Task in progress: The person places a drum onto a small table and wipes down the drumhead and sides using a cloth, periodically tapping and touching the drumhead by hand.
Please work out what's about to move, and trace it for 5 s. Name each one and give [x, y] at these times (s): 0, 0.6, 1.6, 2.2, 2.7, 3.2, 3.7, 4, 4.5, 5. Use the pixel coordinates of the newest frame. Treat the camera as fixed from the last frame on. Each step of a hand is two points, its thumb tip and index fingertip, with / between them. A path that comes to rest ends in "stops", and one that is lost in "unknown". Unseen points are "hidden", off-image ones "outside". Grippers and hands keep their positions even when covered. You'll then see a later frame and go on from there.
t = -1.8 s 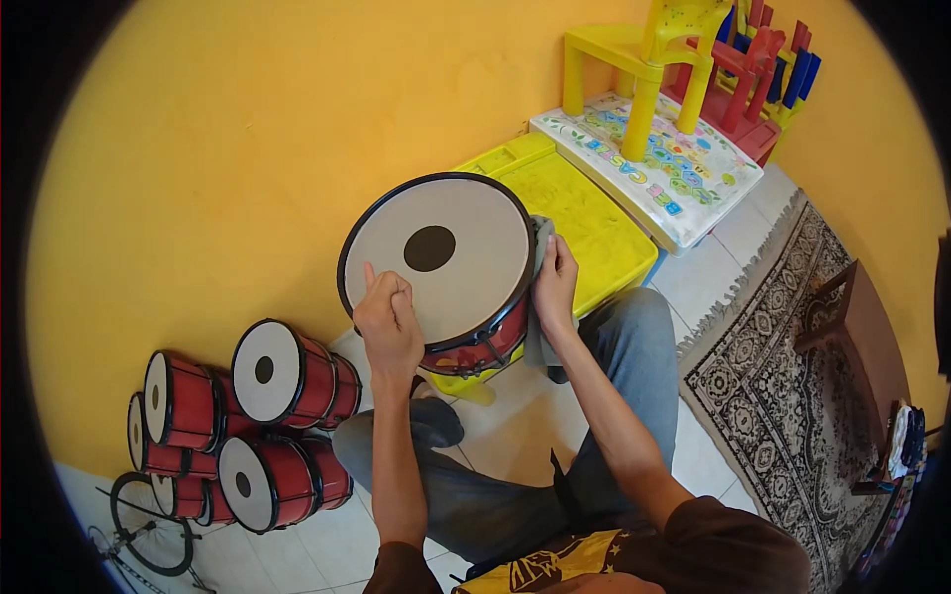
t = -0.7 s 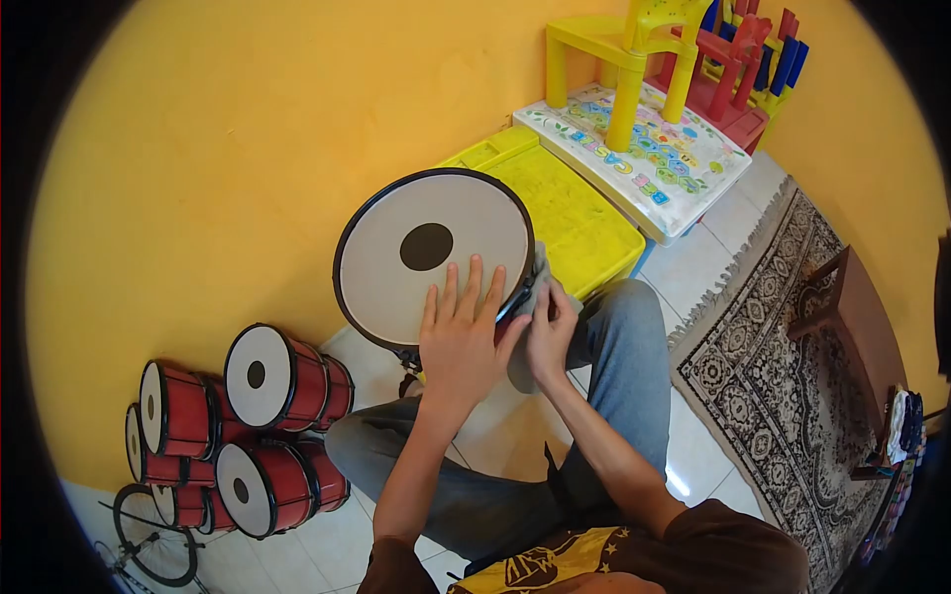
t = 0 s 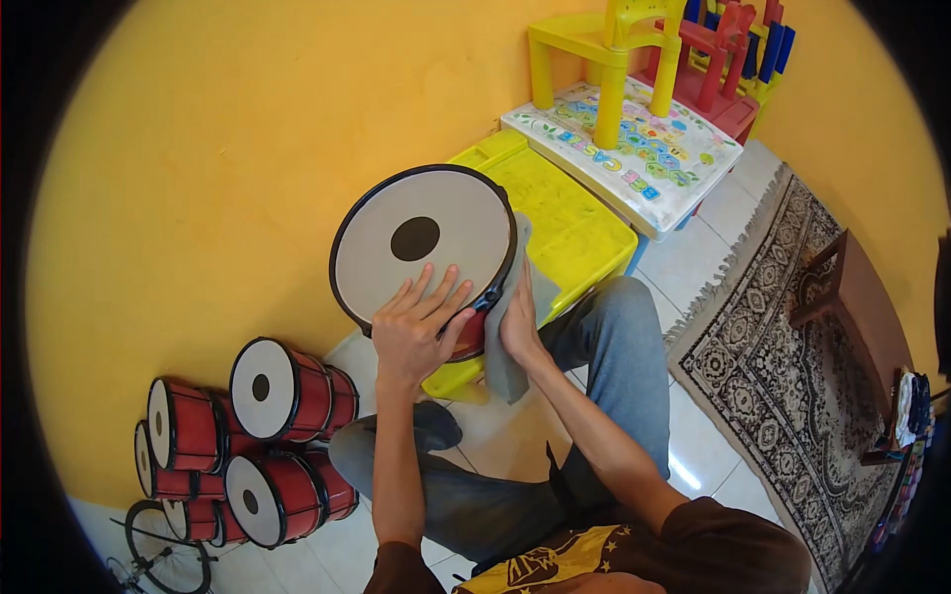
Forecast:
red snare drum with white head: [423, 258] [422, 261] [406, 280] [395, 279] [398, 279] [396, 278] [397, 280] [398, 281] [419, 272] [437, 284]
gray cleaning cloth: [508, 312] [505, 298] [474, 372] [489, 314] [496, 338] [492, 338] [508, 334] [533, 268] [524, 300] [509, 373]
left hand: [467, 310]/[468, 283] [460, 318]/[460, 298] [325, 295]/[332, 278] [430, 313]/[404, 273] stops
right hand: [510, 279]/[516, 245] [529, 251]/[504, 235] [490, 319]/[489, 318] [499, 264]/[492, 252] [499, 264]/[497, 266] [498, 270]/[498, 256] [532, 272]/[515, 285] [558, 200]/[525, 202] [526, 247]/[532, 230] [518, 346]/[522, 329]

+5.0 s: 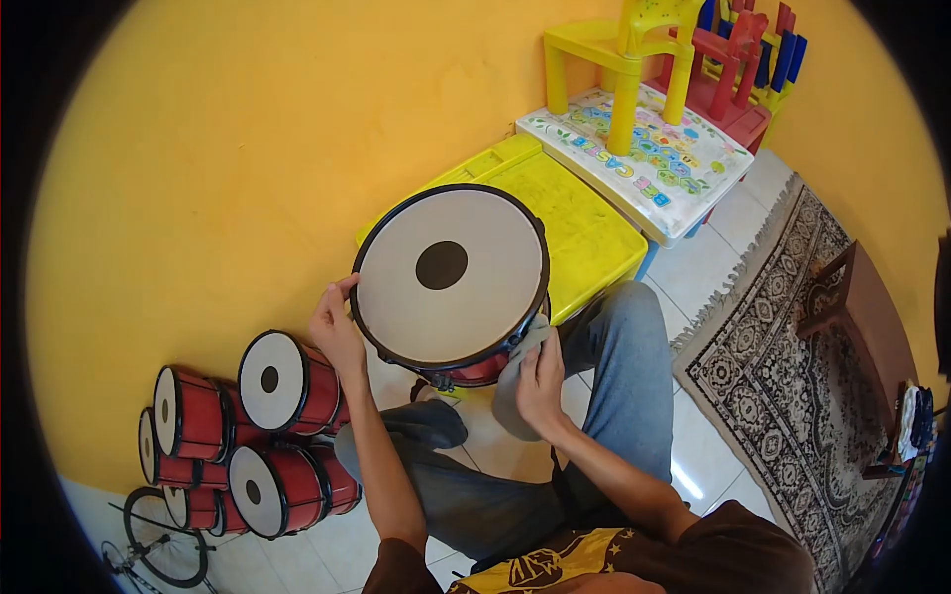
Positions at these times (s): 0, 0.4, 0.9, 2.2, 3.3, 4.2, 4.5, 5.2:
red snare drum with white head: [450, 282] [446, 267] [437, 266] hidden [439, 267] [435, 280] [429, 283] [427, 285]
gray cleaning cloth: [517, 371] [530, 349] [519, 326] [500, 357] [543, 295] [537, 337] [524, 351] [526, 329]
left hand: [330, 286]/[350, 277] [515, 328]/[492, 280] [489, 336]/[479, 293] unknown
right hand: [527, 344]/[532, 328] [548, 284]/[550, 286] [521, 303]/[535, 276] [502, 358]/[520, 331] [549, 251]/[540, 252] [519, 328]/[510, 338] [557, 325]/[526, 324] [513, 355]/[509, 324]

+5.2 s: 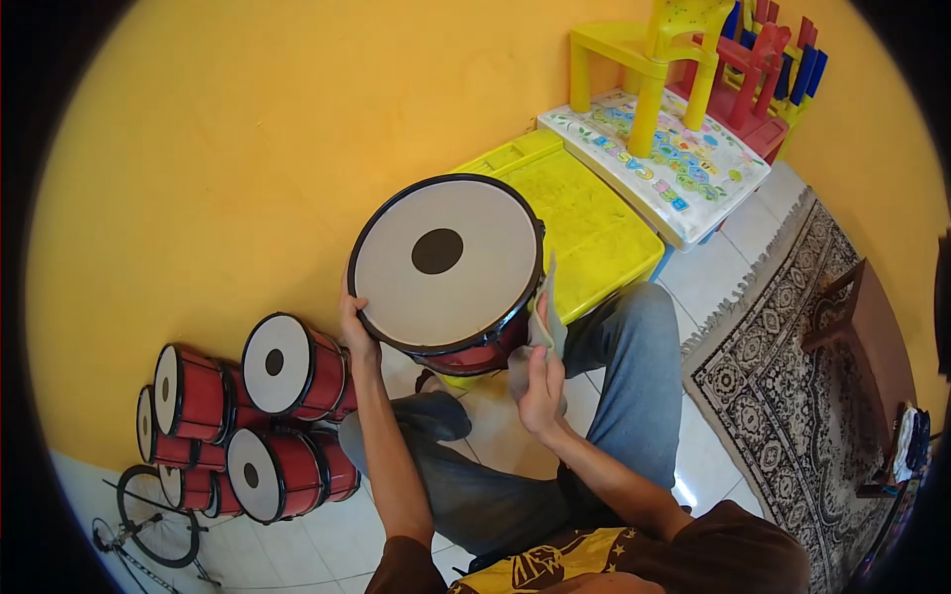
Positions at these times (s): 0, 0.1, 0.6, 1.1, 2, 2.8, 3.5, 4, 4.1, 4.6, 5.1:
gray cleaning cloth: [544, 324] [536, 330] [543, 318] [522, 369] [495, 248] [472, 223] [475, 272] [503, 221] [517, 222] [510, 215] [452, 199]
left hand: [359, 297]/[357, 259] [361, 297]/[359, 260] [363, 298]/[358, 260] [369, 298]/[363, 254] [369, 298]/[361, 256] [330, 291]/[357, 254] [351, 279]/[359, 252] [356, 281]/[359, 252] [356, 280]/[360, 251] [351, 279]/[359, 251] [329, 290]/[365, 256]
right hand: [530, 348]/[527, 318] [532, 339]/[531, 301] [513, 345]/[518, 302] [556, 262]/[555, 237] [417, 278]/[405, 260] [378, 279]/[365, 254] [450, 319]/[412, 305] [421, 223]/[409, 191] [432, 200]/[425, 168] [411, 193]/[420, 176] [361, 230]/[366, 223]

